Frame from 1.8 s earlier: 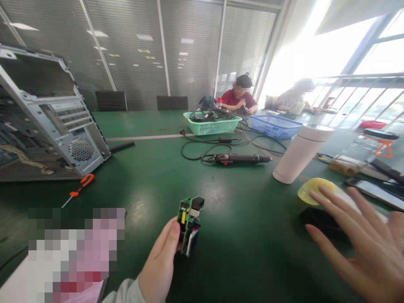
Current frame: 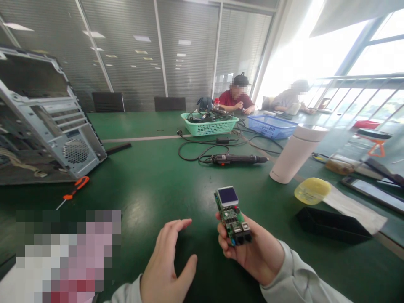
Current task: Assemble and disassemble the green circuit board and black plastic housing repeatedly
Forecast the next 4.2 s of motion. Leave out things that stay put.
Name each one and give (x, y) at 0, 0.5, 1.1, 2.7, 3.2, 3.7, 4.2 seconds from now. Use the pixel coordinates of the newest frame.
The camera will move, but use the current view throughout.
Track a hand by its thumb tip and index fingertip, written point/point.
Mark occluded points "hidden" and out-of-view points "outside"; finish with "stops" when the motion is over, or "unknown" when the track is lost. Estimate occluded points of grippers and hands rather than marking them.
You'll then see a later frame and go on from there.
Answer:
green circuit board with display: (233, 217) (329, 200) (335, 214) hidden (201, 235) (206, 233) hidden
black plastic housing: (333, 225) (333, 225) (333, 225) hidden (197, 235) (204, 234) hidden
left hand: (187, 250)/(190, 224) (187, 249)/(192, 225) (186, 248)/(193, 227) (187, 253)/(194, 228) (183, 246)/(183, 217) (185, 242)/(186, 218) (182, 245)/(188, 220)
right hand: (233, 207)/(215, 219) (335, 206)/(330, 195) (337, 211)/(325, 201) unknown

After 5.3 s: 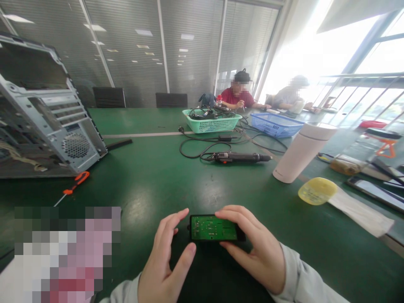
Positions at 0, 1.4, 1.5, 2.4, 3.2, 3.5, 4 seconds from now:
green circuit board with display: (213, 229) (206, 257) (207, 257) (184, 241) (179, 231) (179, 231) (184, 233)
black plastic housing: (216, 229) (208, 235) (208, 235) (223, 214) (231, 220) (225, 215) (315, 215)
left hand: (185, 240)/(186, 216) (192, 256)/(201, 244) (192, 255)/(201, 246) (180, 226)/(189, 234) (179, 222)/(189, 228) (181, 218)/(191, 228) (175, 228)/(187, 228)
right hand: (226, 237)/(215, 217) (215, 270)/(204, 245) (216, 269)/(204, 242) (226, 222)/(224, 206) (229, 217)/(218, 229) (233, 210)/(223, 205) (322, 224)/(312, 203)

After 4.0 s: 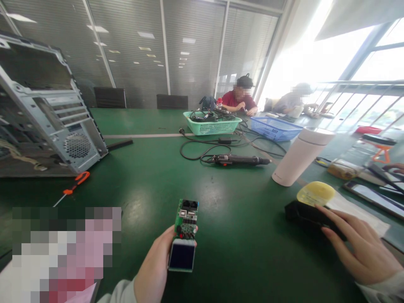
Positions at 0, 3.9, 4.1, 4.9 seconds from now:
green circuit board with display: (184, 235) hidden hidden (205, 244)
black plastic housing: (314, 218) hidden hidden (205, 241)
left hand: (176, 229)/(188, 229) (189, 262)/(209, 253) (190, 262)/(209, 252) (185, 252)/(190, 221)

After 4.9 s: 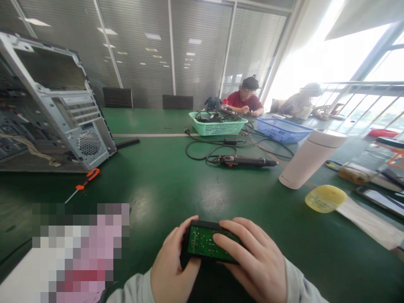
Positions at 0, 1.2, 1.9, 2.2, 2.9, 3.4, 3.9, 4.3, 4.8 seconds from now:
green circuit board with display: (211, 242) (222, 232) (224, 244) (223, 245) (209, 238) (194, 234) (191, 225) stops
black plastic housing: (212, 239) (228, 230) (229, 241) (229, 241) (253, 228) (246, 220) (247, 220) (270, 203) (336, 224)
left hand: (191, 250)/(196, 220) (197, 244)/(201, 222) (198, 246)/(202, 235) (198, 247)/(203, 235) (197, 256)/(195, 230) (178, 237)/(181, 240) (176, 227)/(182, 231) (179, 231)/(185, 233) (178, 227)/(186, 229)
right hand: (227, 253)/(214, 239) (229, 242)/(223, 217) (222, 264)/(220, 230) (221, 264)/(221, 229) (229, 245)/(233, 201) (240, 216)/(235, 206) (239, 221)/(222, 233) (271, 212)/(268, 191) (345, 235)/(330, 213)

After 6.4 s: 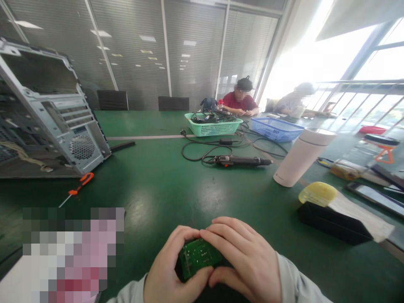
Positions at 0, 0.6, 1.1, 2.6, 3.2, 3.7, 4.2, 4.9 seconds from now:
green circuit board with display: (201, 255) (206, 248) (212, 254) (337, 207) (332, 215) (330, 217) (328, 219) (215, 222)
black plastic housing: (335, 224) (335, 224) (335, 224) (335, 224) (335, 224) (329, 222) (322, 219) (215, 225)
left hand: (204, 262)/(205, 240) (206, 272)/(201, 230) (204, 270)/(200, 228) (195, 245)/(201, 230) (194, 245)/(202, 231) (194, 246)/(201, 233) (194, 246)/(202, 234) (191, 245)/(195, 220)
right hand: (202, 289)/(197, 234) (215, 246)/(201, 235) (217, 225)/(203, 248) (348, 215)/(338, 200) (340, 221)/(329, 211) unknown

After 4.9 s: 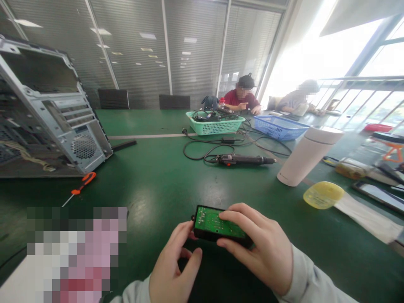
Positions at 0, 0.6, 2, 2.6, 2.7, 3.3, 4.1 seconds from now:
green circuit board with display: (219, 223) (231, 237) (224, 241) (220, 245) (219, 251) (211, 236) (192, 219)
black plastic housing: (220, 226) (233, 237) (226, 240) (220, 237) (219, 231) (235, 223) (233, 219)
left hand: (195, 246)/(198, 221) (197, 254)/(202, 218) (198, 248)/(202, 235) (200, 255)/(205, 232) (200, 258)/(210, 235) (197, 250)/(196, 231) (184, 217)/(189, 224)
right hand: (219, 239)/(218, 220) (227, 212)/(227, 243) (224, 275)/(218, 223) (220, 260)/(218, 230) (221, 266)/(216, 235) (230, 234)/(228, 201) (232, 219)/(230, 204)

